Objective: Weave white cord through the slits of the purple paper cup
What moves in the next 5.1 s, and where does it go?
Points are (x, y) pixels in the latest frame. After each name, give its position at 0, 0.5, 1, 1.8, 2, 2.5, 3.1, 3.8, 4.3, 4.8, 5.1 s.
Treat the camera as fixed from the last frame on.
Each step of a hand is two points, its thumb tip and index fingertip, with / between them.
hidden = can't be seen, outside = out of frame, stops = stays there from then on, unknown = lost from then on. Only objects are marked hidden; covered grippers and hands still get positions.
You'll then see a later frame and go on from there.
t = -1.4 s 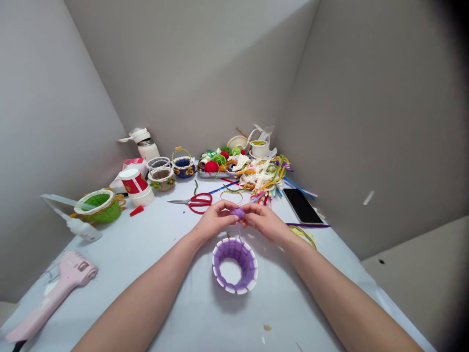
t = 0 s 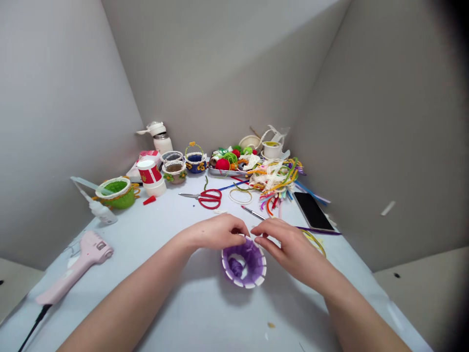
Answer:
purple woven paper cup: (244, 264) (244, 266) (244, 262) (231, 226) (231, 227) stops
left hand: (243, 240)/(250, 243) (243, 240)/(245, 245) (223, 303)/(228, 231) (235, 251)/(224, 218) (233, 251)/(223, 218) (235, 250)/(224, 218) (235, 252)/(224, 219) (231, 249)/(225, 223) (234, 251)/(226, 221) (232, 251)/(224, 216) (234, 254)/(224, 217)
right hand: (257, 238)/(253, 238) (251, 249)/(247, 236) (270, 262)/(257, 236) (243, 247)/(241, 221) (244, 246)/(241, 222) (255, 222)/(251, 207) (234, 223)/(235, 208) (235, 246)/(231, 251) (243, 234)/(238, 224) (249, 234)/(238, 226) (248, 234)/(238, 227)

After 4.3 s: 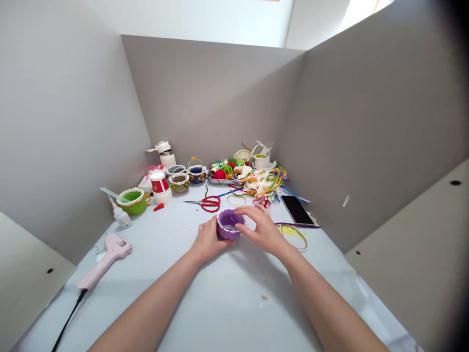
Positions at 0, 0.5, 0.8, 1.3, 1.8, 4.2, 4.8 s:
long white fabric strip: hidden hidden hidden (222, 164) (222, 164) (227, 134) (242, 120)
left hand: (233, 243)/(226, 220) (232, 242)/(224, 215) (234, 245)/(224, 216) (230, 243)/(222, 213) (229, 254)/(223, 217) (228, 236)/(223, 222) (227, 236)/(223, 222)
right hand: (239, 224)/(235, 217) (245, 228)/(236, 222) (244, 228)/(236, 224) (244, 227)/(237, 226) (242, 227)/(236, 227) (239, 115)/(239, 115) (267, 95)/(266, 94)

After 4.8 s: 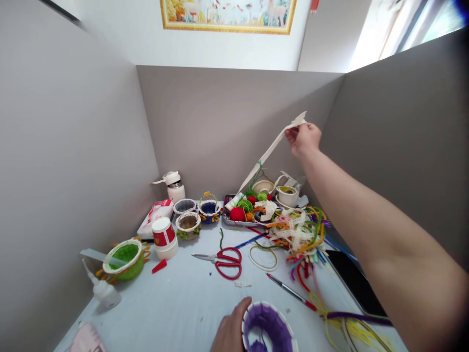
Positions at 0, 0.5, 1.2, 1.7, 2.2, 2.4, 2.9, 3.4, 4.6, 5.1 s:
purple woven paper cup: (268, 330) (268, 333) (269, 335) (269, 334) (269, 343) stops
white cord: (267, 209) (267, 209) (267, 209) (270, 199) (278, 189) (277, 213) (260, 273) (261, 266) (252, 270) (235, 255)
long white fabric strip: (269, 152) (243, 178) (242, 196) stops
left hand: (259, 344)/(247, 300) (256, 345)/(246, 300) (253, 349)/(244, 300) (256, 351)/(245, 299) (245, 338)/(233, 282) (232, 258)/(224, 245) (244, 250)/(239, 255) (238, 252)/(233, 255) (242, 259)/(244, 259) (225, 245)/(223, 246)
right hand: (300, 123)/(300, 122) (253, 173)/(252, 165) (271, 199)/(274, 196) (266, 183)/(267, 186) (289, 169)/(290, 171) (287, 196)/(286, 198) (259, 239)/(259, 239) (265, 237)/(265, 242) (254, 250)/(252, 252) (302, 222)/(297, 226)

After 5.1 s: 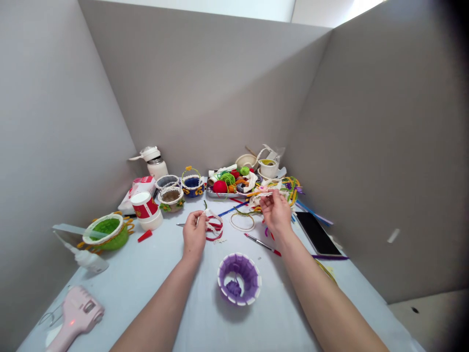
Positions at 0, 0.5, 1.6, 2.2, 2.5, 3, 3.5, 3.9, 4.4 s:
white cord: (215, 221) (226, 210) (227, 218) (226, 219) (224, 217) (220, 218) stops
cream lace ribbon: (250, 181) (250, 181) (250, 181) (250, 181) (250, 181) (250, 181) (250, 181) (252, 179) (275, 128)
left hand: (205, 213)/(205, 214) (203, 214)/(203, 212) (226, 225)/(225, 214) (225, 224)/(224, 228) (212, 219)/(213, 221) (202, 217)/(204, 219) (213, 221)/(215, 215) stops
right hand: (275, 187)/(271, 192) (260, 192)/(255, 196) (240, 206)/(235, 209) (240, 206)/(239, 208) (248, 201)/(250, 204) (251, 199)/(254, 204) (246, 190)/(249, 188) (254, 174)/(255, 174) (290, 102)/(291, 105)

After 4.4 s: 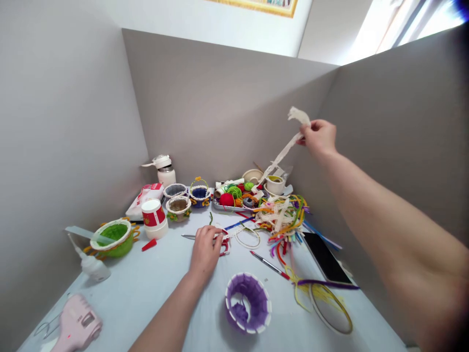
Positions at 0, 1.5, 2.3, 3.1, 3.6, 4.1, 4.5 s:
white cord: (229, 235) (226, 245) stops
cream lace ribbon: (286, 149) hidden (224, 228) (220, 236) stops
long white fabric strip: (232, 183) (232, 183) (232, 183) (231, 176) (260, 122) (252, 179) (250, 189)
left hand: (220, 234)/(223, 232) (243, 253)/(240, 230) (218, 226)/(220, 226) (226, 231)/(222, 227) (227, 233)/(223, 229) (215, 224)/(219, 226) (219, 225)/(226, 224)

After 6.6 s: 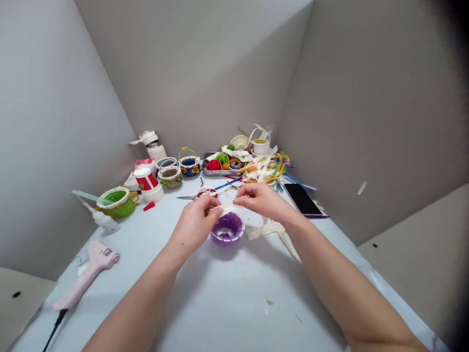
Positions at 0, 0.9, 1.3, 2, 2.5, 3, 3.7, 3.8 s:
cream lace ribbon: (251, 219) (244, 224) (244, 224) (241, 222) (220, 209) stops
left hand: (221, 208)/(221, 209) (215, 214)/(211, 211) (216, 211)/(214, 205) (211, 211)/(214, 209) (212, 213)/(215, 209) (212, 212)/(216, 207) (212, 214)/(214, 212) (212, 214)/(214, 212)
right hand: (234, 202)/(238, 204) (226, 207)/(233, 208) (230, 208)/(236, 209) (228, 204)/(226, 206) (225, 209)/(223, 208) (225, 208)/(225, 207) stops

